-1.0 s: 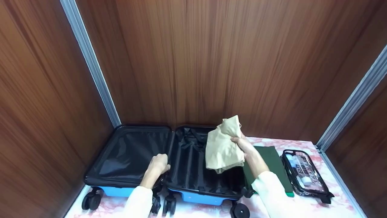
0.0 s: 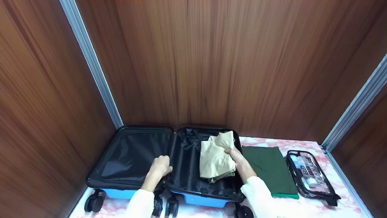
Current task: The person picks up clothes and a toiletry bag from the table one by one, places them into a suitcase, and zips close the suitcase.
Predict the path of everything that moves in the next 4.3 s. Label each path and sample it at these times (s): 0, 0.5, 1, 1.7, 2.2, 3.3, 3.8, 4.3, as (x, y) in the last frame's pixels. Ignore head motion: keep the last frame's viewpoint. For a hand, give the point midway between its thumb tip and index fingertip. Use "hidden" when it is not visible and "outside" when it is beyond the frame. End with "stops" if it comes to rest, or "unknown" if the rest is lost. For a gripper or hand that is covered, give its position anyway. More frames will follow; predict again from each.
right hand: (229, 145) (229, 149) (232, 154) (229, 159) (228, 176) (249, 157) (271, 158) (288, 164)

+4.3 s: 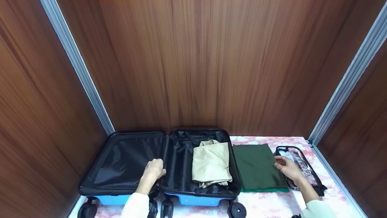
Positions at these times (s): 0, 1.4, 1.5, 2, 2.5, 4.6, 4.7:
dark olive green folded garment: (258, 167) (257, 166) (257, 166) (257, 166) (256, 166) hidden (258, 158)
right hand: (277, 159) (280, 169) (280, 167) (277, 163) (277, 161) unknown

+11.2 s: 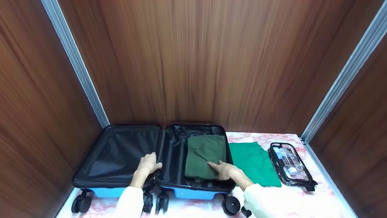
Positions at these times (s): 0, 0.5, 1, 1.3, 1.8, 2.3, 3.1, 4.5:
right hand: (215, 168) (224, 162) (252, 156) (262, 157) (270, 160) (273, 163) (268, 166) (260, 162)

